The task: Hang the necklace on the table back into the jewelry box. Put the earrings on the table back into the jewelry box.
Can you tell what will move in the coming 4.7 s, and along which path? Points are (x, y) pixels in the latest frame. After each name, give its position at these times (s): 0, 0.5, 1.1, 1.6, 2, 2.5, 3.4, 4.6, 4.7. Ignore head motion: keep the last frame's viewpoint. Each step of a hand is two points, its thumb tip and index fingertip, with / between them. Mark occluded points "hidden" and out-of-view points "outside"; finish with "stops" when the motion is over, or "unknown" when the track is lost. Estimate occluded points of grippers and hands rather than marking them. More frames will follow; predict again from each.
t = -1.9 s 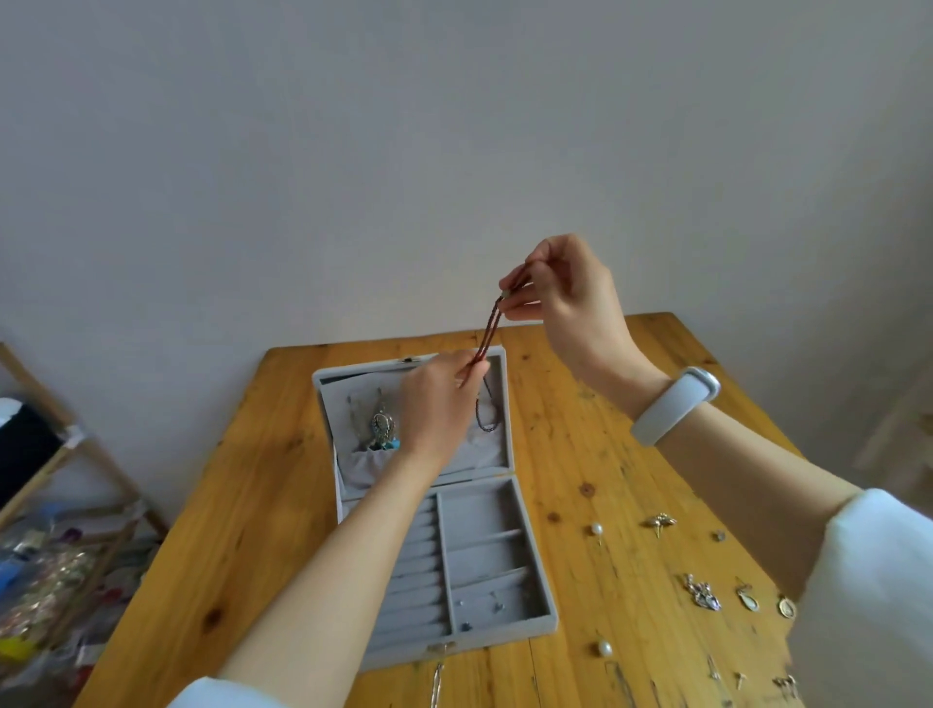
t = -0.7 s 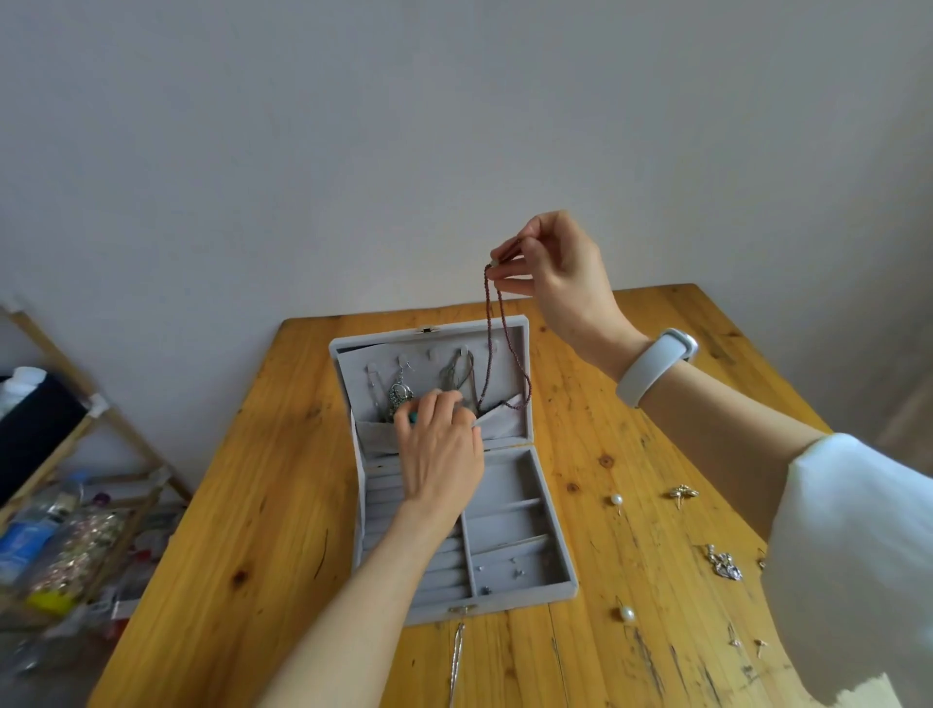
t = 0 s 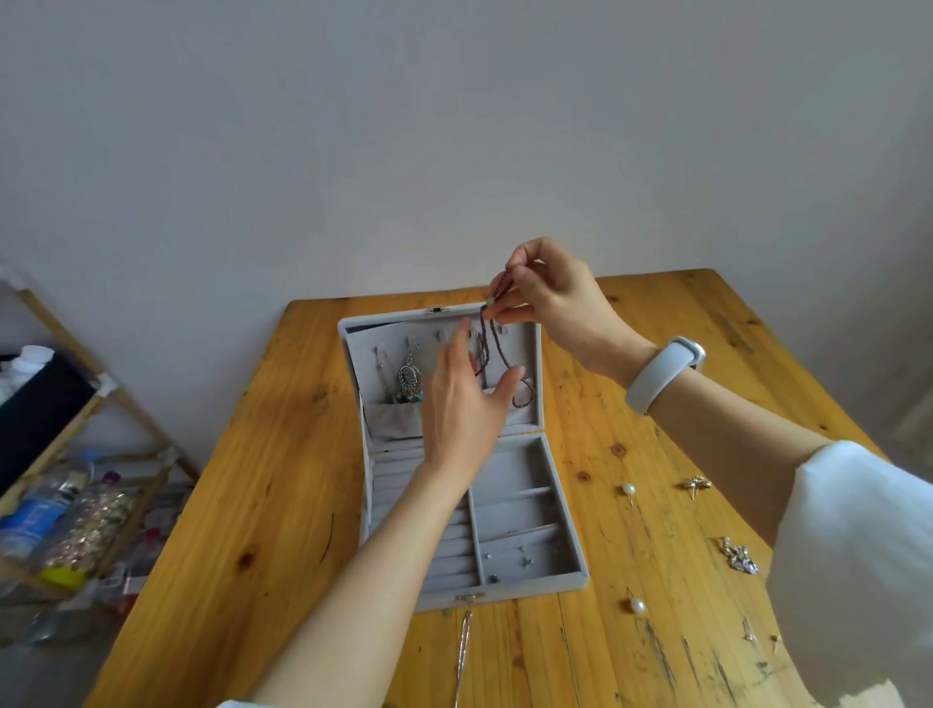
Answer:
brown cord necklace: (494, 339) (489, 329) (521, 362) (527, 360) (520, 355) (506, 349) stops
pearl stud earring: (637, 606) (637, 606) (637, 606) (637, 606) (637, 606) (637, 606) (637, 606) (554, 554) (480, 529)
pearl stud earring: (628, 491) (628, 491) (628, 491) (628, 491) (628, 491) (628, 491) (628, 491) (596, 495) (532, 497)
left hand: (516, 364)/(476, 328) (460, 345)/(462, 337) (470, 389)/(485, 371) (500, 390)/(495, 396) (500, 399)/(491, 413) (483, 410)/(487, 402) (475, 416)/(487, 397) (550, 557)/(563, 553) (478, 531)/(489, 524)
right hand: (517, 265)/(510, 274) (567, 272)/(561, 278) (585, 305)/(581, 308) (585, 307)/(577, 312) (528, 326)/(520, 332) (514, 316)/(514, 320) (542, 348)/(523, 327) (597, 494)/(584, 483) (536, 501)/(525, 491)

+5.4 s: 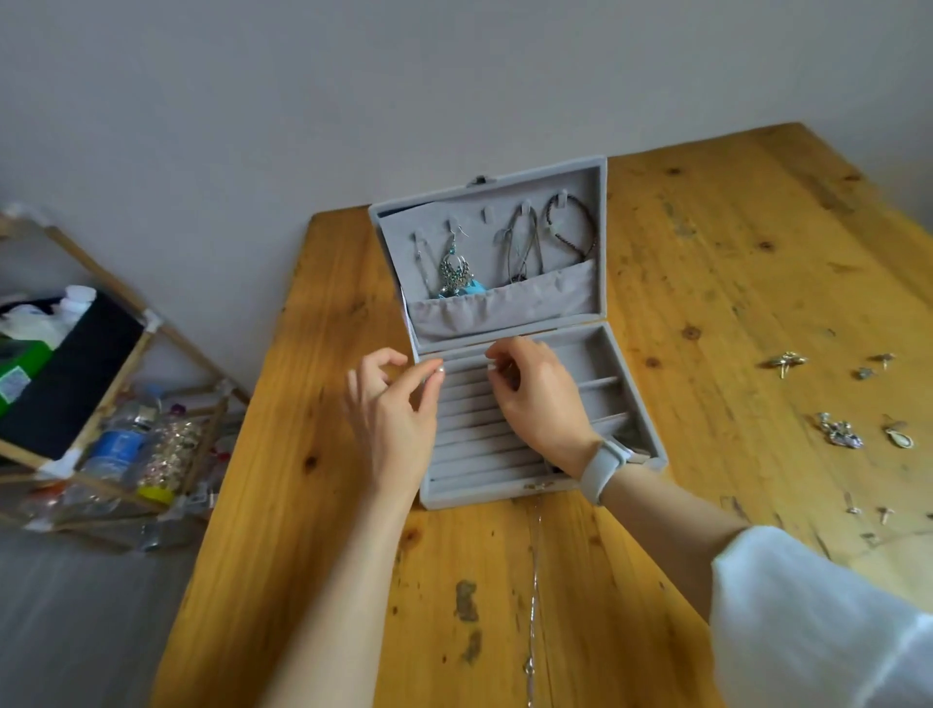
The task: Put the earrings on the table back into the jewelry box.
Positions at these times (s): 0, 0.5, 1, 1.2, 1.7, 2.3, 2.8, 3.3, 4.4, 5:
pearl stud earring: (491, 363) (492, 368) (478, 370) (477, 368) (444, 361) (437, 371) stops
ornate gold stud earring: (781, 362) (781, 362) (781, 362) (781, 362) (781, 362) (781, 362) (781, 362) hidden (465, 400) (467, 370)
ornate gold stud earring: (795, 359) (795, 359) (795, 359) (795, 359) (795, 359) (795, 359) (795, 359) (780, 358) (567, 377) (556, 377)
left hand: (434, 370)/(435, 358) (427, 373)/(426, 360) (423, 392)/(429, 369) (421, 410)/(427, 377) (418, 399)/(405, 368) (418, 403)/(412, 382) (567, 406)/(569, 374) (756, 381)/(739, 349) (475, 415)/(477, 385) (480, 367)/(472, 362)
right hand: (497, 369)/(490, 356) (496, 369)/(491, 361) (479, 366)/(479, 362) (479, 369)/(478, 363) (449, 363)/(450, 357) (457, 362)/(433, 354) (613, 395)/(589, 387) (797, 350)/(791, 334) (562, 382)/(554, 367) (553, 379)/(543, 364)

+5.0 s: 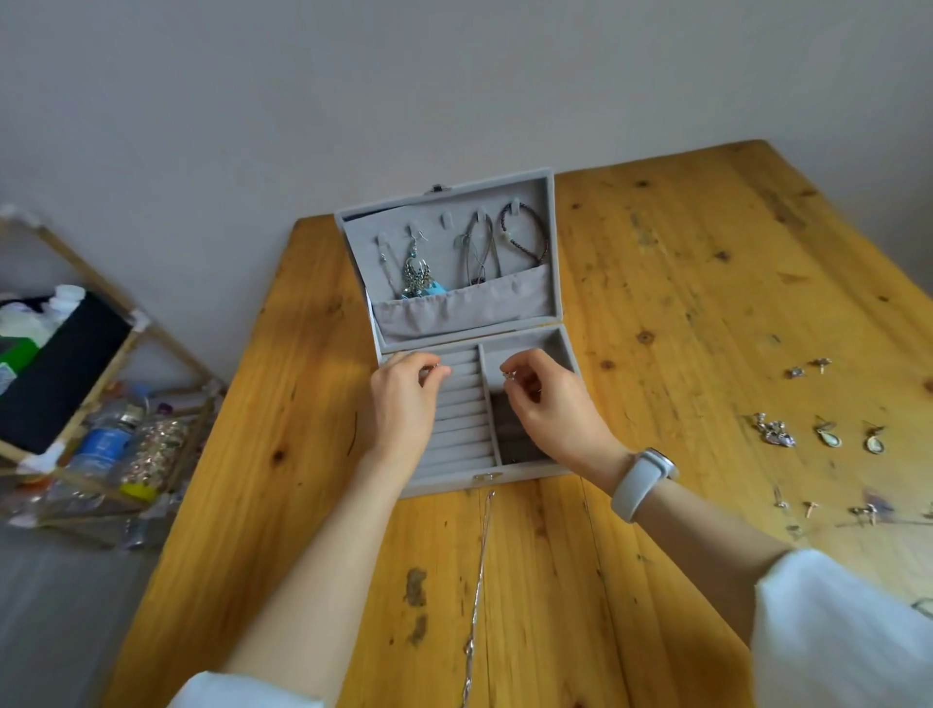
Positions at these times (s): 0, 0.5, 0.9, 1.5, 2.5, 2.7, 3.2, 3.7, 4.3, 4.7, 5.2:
ornate gold stud earring: (430, 369) (429, 359) (427, 362) (408, 370) (428, 367) stops
ornate gold stud earring: (512, 377) (511, 377) (512, 377) (505, 373) (440, 363) stops
small silver stud earring: (795, 372) (795, 372) (795, 372) (795, 372) (795, 372) (795, 372) (795, 372) (795, 372) (795, 371) (747, 359) (487, 426)
small silver stud earring: (821, 362) (821, 362) (821, 362) (821, 362) (821, 362) (821, 362) (821, 362) (804, 357) (889, 355) (834, 352) (558, 398)
left hand: (442, 367)/(435, 362) (444, 363)/(429, 361) (424, 365)/(423, 352) (426, 389)/(423, 354) (408, 404)/(367, 356) (406, 408)/(370, 361) (680, 441)/(677, 403) (728, 430)/(706, 400) (803, 371)/(785, 353) (747, 363)/(750, 353) (487, 431)/(473, 387)
right hand: (508, 378)/(500, 364) (507, 378)/(500, 362) (509, 380)/(502, 364) (503, 375)/(495, 358) (441, 371)/(441, 338) (459, 380)/(453, 344) (748, 435)/(722, 428) (823, 353)/(808, 342) (913, 351)/(884, 345) (844, 352)/(834, 346) (556, 403)/(559, 395)

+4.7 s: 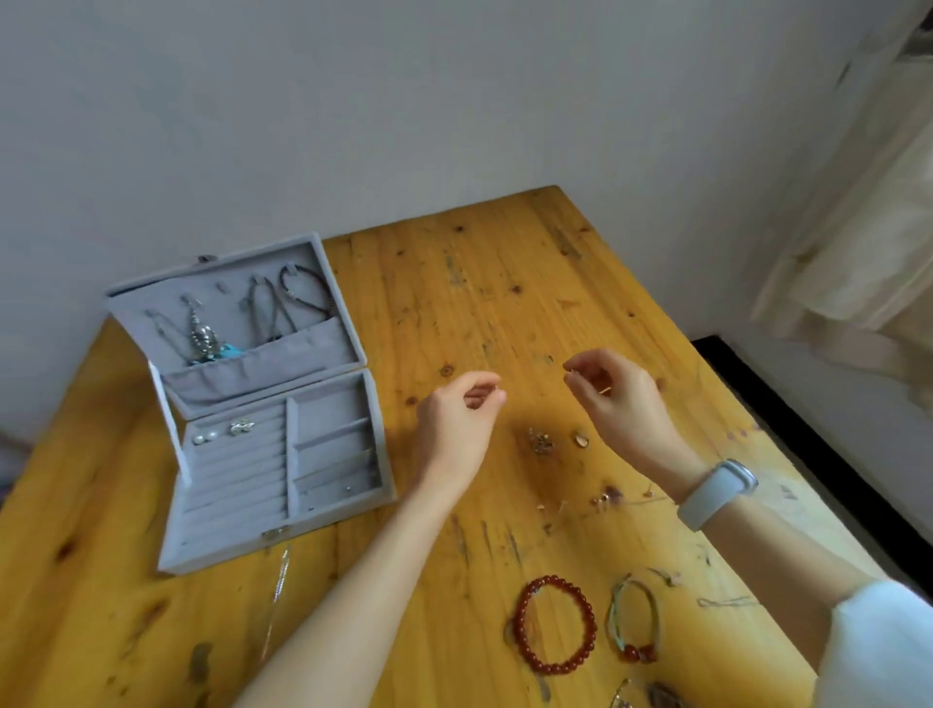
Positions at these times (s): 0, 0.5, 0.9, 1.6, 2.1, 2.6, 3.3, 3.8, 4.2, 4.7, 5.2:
small silver stud earring: (494, 385) (231, 487) (176, 474) (216, 451) (225, 457) (219, 459) (221, 455) (221, 459) (222, 457) (218, 457) (212, 460)
small silver stud earring: (567, 369) (309, 451) (263, 455) (273, 441) (273, 441) (275, 442) (249, 438) (240, 449) (237, 454) stops
left hand: (501, 388)/(504, 378) (245, 492)/(213, 454) (188, 477)/(189, 459) (214, 465)/(213, 449) (218, 465)/(224, 452) (217, 474)/(209, 448) (216, 465)/(220, 455) (213, 471)/(211, 449) (218, 471)/(216, 463) (203, 478)/(217, 457) (197, 478)/(209, 462)
right hand: (568, 370)/(562, 364) (311, 454)/(298, 448) (260, 455)/(256, 452) (273, 439)/(272, 430) (274, 438)/(274, 427) (280, 439)/(273, 428) (258, 437)/(247, 434) (248, 444)/(238, 441) (241, 449)/(251, 442) (234, 448)/(230, 452) (237, 440)/(238, 446)

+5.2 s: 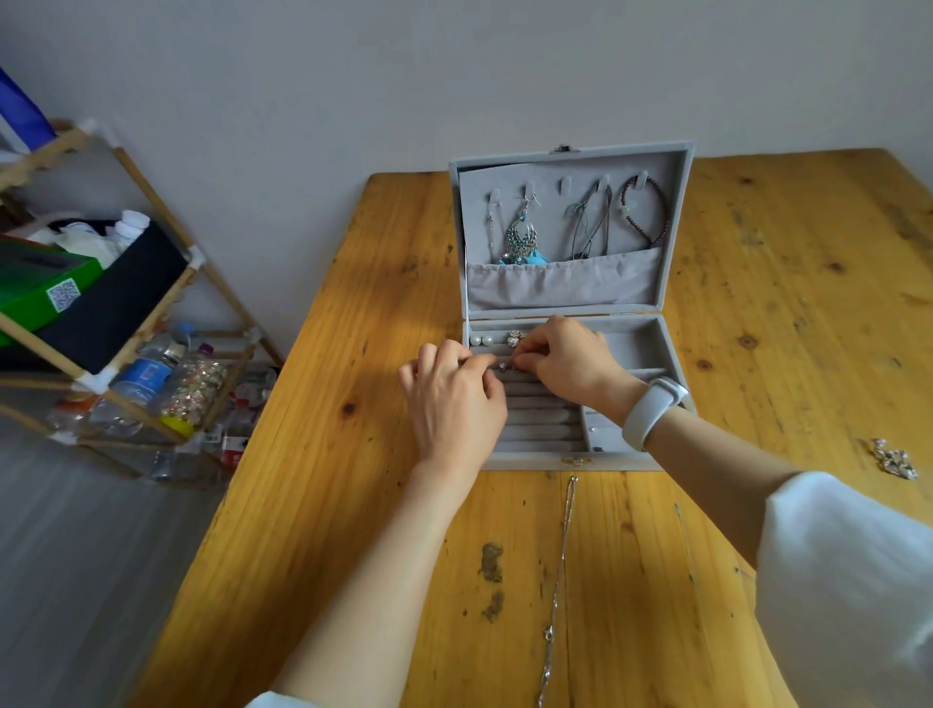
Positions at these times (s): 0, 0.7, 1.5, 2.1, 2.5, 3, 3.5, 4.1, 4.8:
ornate gold stud earring: (512, 340) (512, 340) (520, 339) (527, 338) (537, 337) (549, 337) (550, 337) (540, 338) (540, 338)
ornate gold stud earring: hidden hidden (521, 341) (545, 334) (554, 333) stops
left hand: (483, 378)/(489, 366) (493, 379)/(500, 365) (502, 380)/(510, 370) (507, 355)/(515, 346) (504, 360)/(515, 353) (536, 341)/(535, 336) (537, 345)/(535, 340) (535, 353)/(535, 344) (835, 513)/(827, 473)
right hand: (515, 351)/(509, 358) (538, 343)/(517, 333) (537, 340)/(527, 332) (555, 335)/(545, 320) (559, 335)/(545, 318) (572, 346)/(558, 334) (576, 358)/(555, 344) (593, 370)/(565, 330) (927, 439)/(902, 423)

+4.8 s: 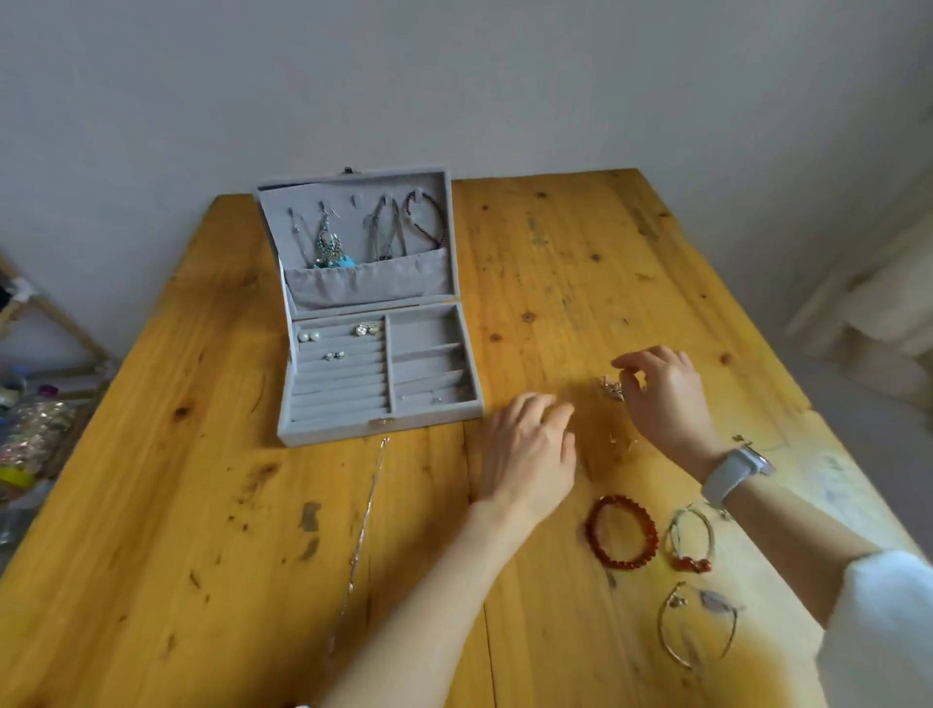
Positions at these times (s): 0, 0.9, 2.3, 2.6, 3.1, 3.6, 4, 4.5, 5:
silver dangling earring: (608, 387) (608, 396) (272, 418) (293, 393) (300, 399) (298, 406) (297, 398) stops
silver dangling earring: (618, 393) (692, 396) (328, 395) (335, 394) (347, 390) (358, 400) (353, 398) (333, 389) (313, 386)
left hand: (565, 430)/(566, 404) (605, 393)/(600, 373) (269, 409)/(279, 393) (292, 379)/(301, 374) (301, 376)/(310, 375) (305, 379)/(315, 379) (297, 372)/(306, 375) (303, 368)/(309, 371) (291, 402)/(296, 390)
right hand: (627, 371)/(617, 363) (695, 380)/(688, 379) (326, 393)/(318, 389) (338, 389)/(327, 384) (348, 381)/(339, 380) (360, 381)/(343, 380) (355, 382)/(341, 383) (334, 368)/(326, 373) (319, 368)/(319, 377)

